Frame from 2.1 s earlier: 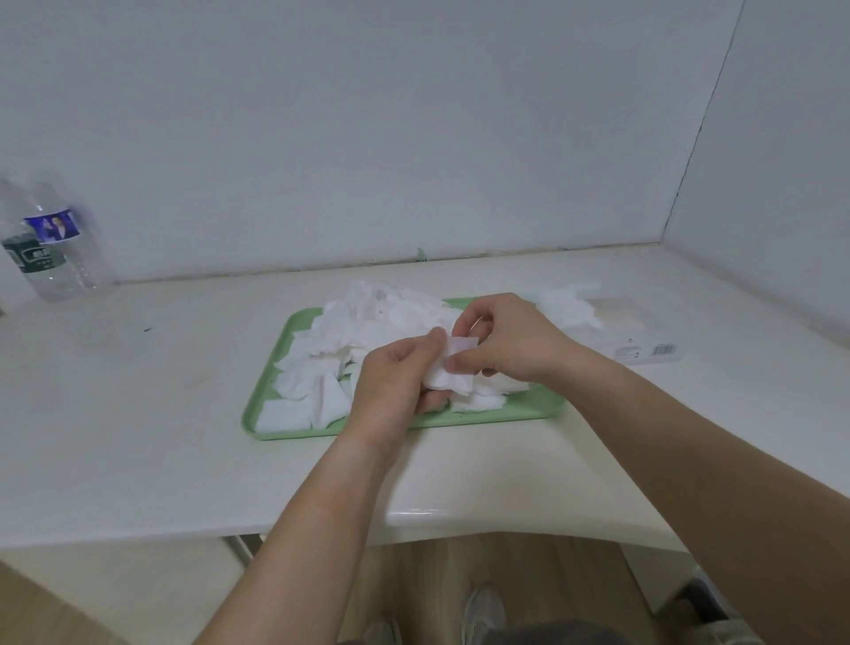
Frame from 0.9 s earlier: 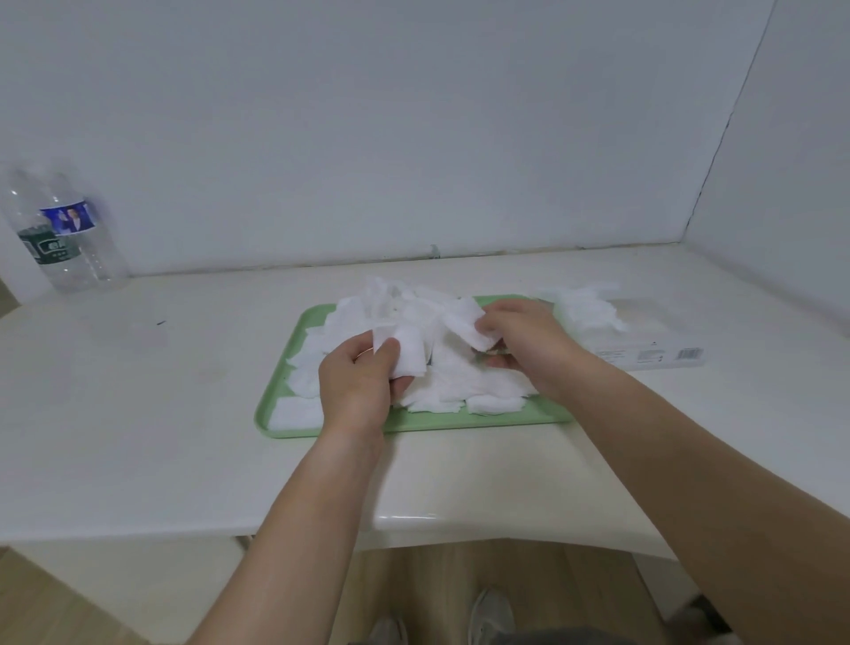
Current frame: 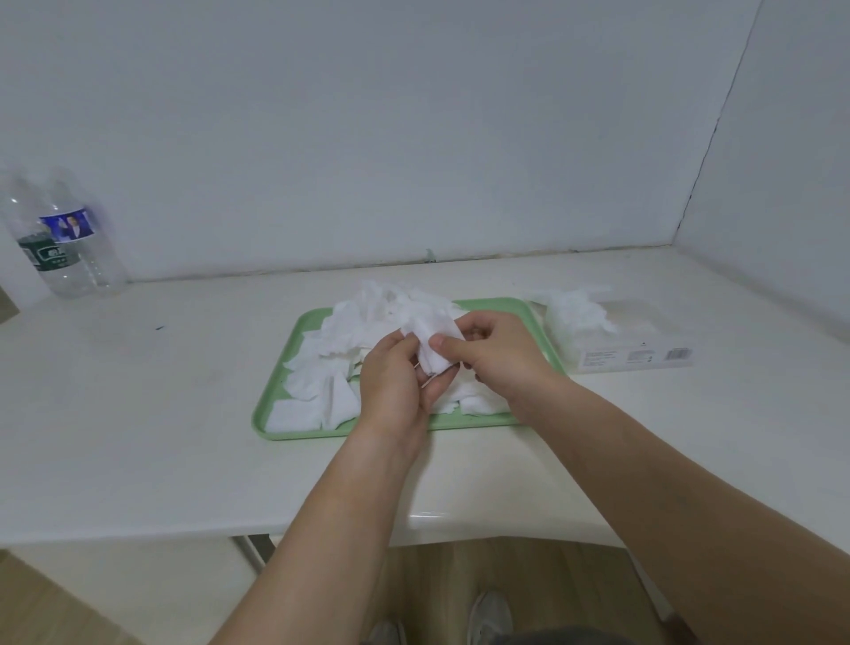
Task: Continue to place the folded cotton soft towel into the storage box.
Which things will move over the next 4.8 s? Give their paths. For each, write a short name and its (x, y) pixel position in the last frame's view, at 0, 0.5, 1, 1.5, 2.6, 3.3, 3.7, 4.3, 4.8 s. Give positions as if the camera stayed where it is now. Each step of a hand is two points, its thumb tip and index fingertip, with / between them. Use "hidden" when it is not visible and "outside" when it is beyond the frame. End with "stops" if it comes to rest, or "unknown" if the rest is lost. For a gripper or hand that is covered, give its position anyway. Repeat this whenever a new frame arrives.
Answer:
stack of white cotton towels: (433, 346) (450, 348) (529, 332) (645, 250) (609, 308) (593, 327) (580, 326) hidden hidden
stack of white cotton towels: hidden hidden hidden hidden hidden hidden hidden (490, 379) (492, 347)
left hand: (420, 339)/(440, 326) (438, 336)/(447, 329) (515, 332)/(498, 312) (582, 306)/(612, 323) (573, 326)/(567, 285) (578, 322)/(562, 285) (554, 304)/(553, 283) (454, 339)/(466, 341) (452, 341)/(451, 332)
right hand: (434, 342)/(442, 341) (452, 320)/(459, 321) (526, 319)/(521, 310) (650, 240)/(641, 242) (622, 303)/(608, 301) (596, 324)/(592, 318) (602, 315)/(594, 309) (517, 389)/(493, 366) (515, 328)/(509, 322)

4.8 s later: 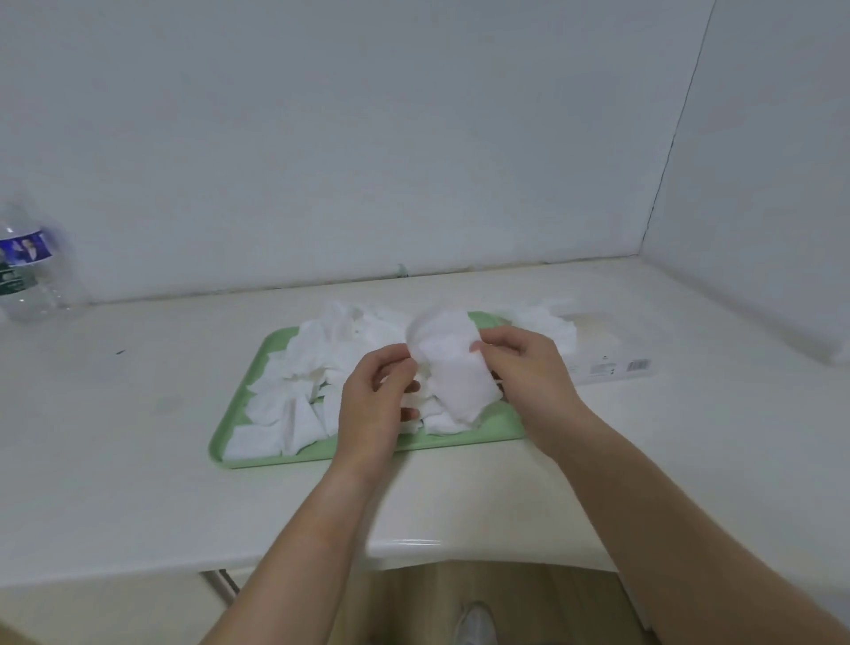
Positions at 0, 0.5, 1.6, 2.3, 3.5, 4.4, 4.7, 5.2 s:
stack of white cotton towels: (452, 366) (441, 361) (459, 349) (447, 346) (452, 354) (463, 347) stops
left hand: (411, 361)/(410, 351) (436, 370)/(414, 351) (425, 331)/(408, 322) (399, 305)/(398, 310) (410, 308)/(408, 308) (447, 345)/(447, 333) (454, 347)/(450, 341) (456, 350)/(453, 342)
right hand: (474, 346)/(468, 340) (463, 344)/(459, 339) (473, 353)/(470, 347) (464, 352)/(461, 340) (458, 356)/(465, 347) (463, 347)/(461, 344) (457, 356)/(459, 345) (475, 346)/(458, 339)

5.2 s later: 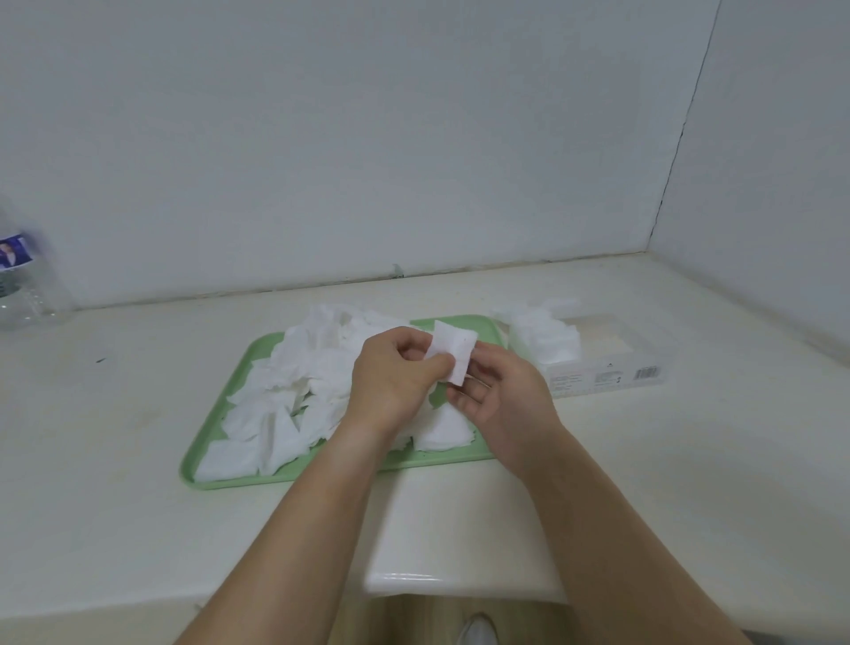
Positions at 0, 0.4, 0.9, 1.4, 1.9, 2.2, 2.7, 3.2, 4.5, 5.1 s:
stack of white cotton towels: (452, 352) (478, 347) (478, 353) (469, 356) (445, 363) (441, 363) (446, 361) (467, 357) (447, 356) (473, 351)
left hand: (447, 359)/(444, 350) (398, 328)/(398, 325) (432, 387)/(421, 362) (389, 332)/(390, 336) (433, 352)/(431, 325) (433, 348)/(428, 323) (415, 321)/(405, 321) (420, 403)/(420, 385) (442, 350)/(426, 333) (408, 393)/(428, 382)
right hand: (468, 354)/(450, 346) (480, 350)/(472, 339) (479, 354)/(471, 345) (470, 357)/(463, 349) (440, 365)/(430, 357) (445, 357)/(431, 364) (446, 357)/(442, 351) (467, 351)/(457, 344) (454, 353)/(442, 350) (475, 346)/(472, 345)

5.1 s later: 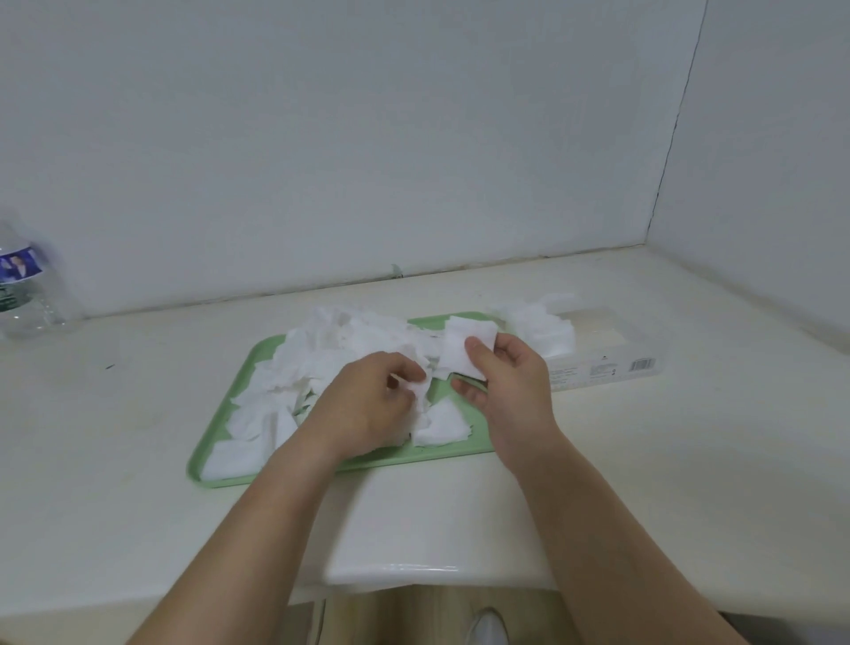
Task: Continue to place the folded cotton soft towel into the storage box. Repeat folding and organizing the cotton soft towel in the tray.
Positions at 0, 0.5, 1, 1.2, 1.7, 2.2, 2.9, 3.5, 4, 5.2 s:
stack of white cotton towels: (467, 347) (467, 350) (465, 352) (462, 354) (449, 343) (451, 341) (443, 346) (446, 350) (448, 356) (442, 378)
white cotton towel square: hidden (410, 372) (404, 351) (421, 350) (436, 370) (450, 373) (443, 372) (438, 376) (398, 375) (441, 381)
left hand: (405, 390)/(424, 378) (411, 380)/(414, 385) (378, 330)/(383, 326) (408, 334)/(408, 328) (432, 350)/(430, 331) (443, 358)/(433, 337) (439, 357)/(419, 333) (436, 367)/(415, 336) (397, 365)/(382, 342) (442, 369)/(425, 317)
right hand: (469, 342)/(466, 341) (469, 346)/(465, 344) (468, 352)/(463, 344) (460, 356)/(457, 347) (441, 359)/(435, 348) (443, 366)/(448, 349) (468, 332)/(449, 343) (453, 351)/(456, 356) (459, 348)/(461, 352) (457, 354)/(427, 351)

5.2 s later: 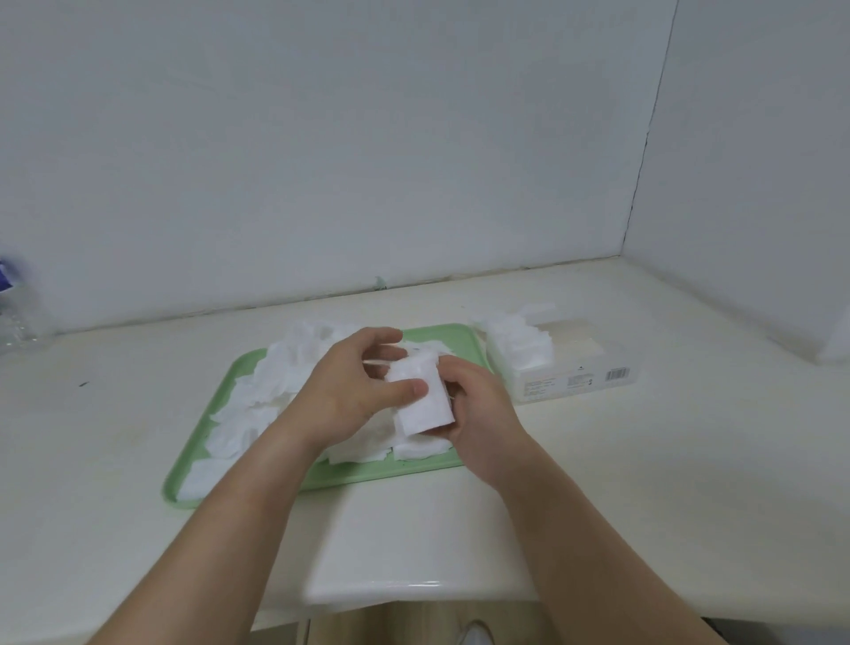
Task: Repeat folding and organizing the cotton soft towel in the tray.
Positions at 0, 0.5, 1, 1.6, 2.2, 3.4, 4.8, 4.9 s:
stack of white cotton towels: (421, 392) (462, 345) (566, 287) (545, 345) (528, 358) stops
stack of white cotton towels: (422, 446) (422, 446) hidden hidden hidden (414, 442) (300, 421) (284, 417)
white cotton towel square: (421, 395) (462, 347) (565, 290) (544, 347) hidden hidden hidden hidden
left hand: (422, 384)/(405, 331) (462, 333)/(443, 307) (546, 344)/(511, 301) (516, 346)/(509, 317) (528, 341)/(504, 316) (334, 439)/(349, 432) (307, 413)/(310, 424) (288, 413)/(296, 424)
right hand: (437, 368)/(408, 365) (465, 349)/(454, 327) (575, 288)/(566, 281) (557, 346)/(549, 339) (537, 350)/(534, 346) (429, 438)/(425, 419) (393, 380)/(393, 386) (399, 384)/(404, 386)

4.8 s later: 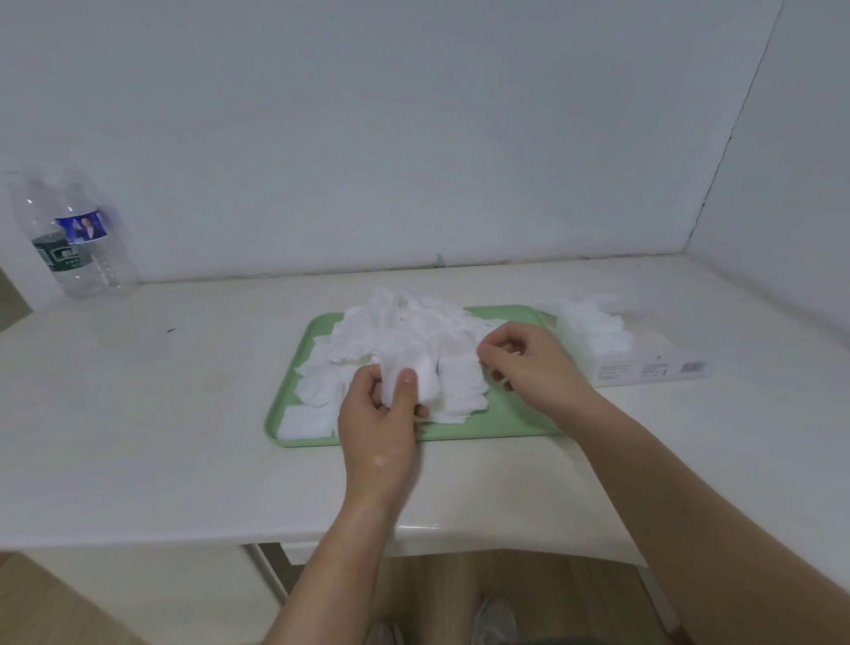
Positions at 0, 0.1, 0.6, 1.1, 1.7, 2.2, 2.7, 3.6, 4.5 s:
stack of white cotton towels: (409, 375) (394, 371) (398, 372) (406, 379) (421, 379) (379, 374) (384, 376) (404, 379) (397, 377)
left hand: (406, 370)/(408, 381) (389, 369)/(395, 380) (394, 368)/(401, 374) (431, 382)/(419, 370) (398, 364)/(422, 375) (370, 382)/(374, 376) (377, 384)/(380, 379) (418, 385)/(413, 370) (401, 363)/(397, 364)
right hand: (481, 349)/(480, 355) (484, 354)/(487, 357) (481, 350)/(499, 330) (440, 364)/(429, 362) (423, 370)/(430, 368) (470, 371)/(465, 369) (465, 379)/(463, 375) (428, 376)/(422, 363) (395, 368)/(393, 349)

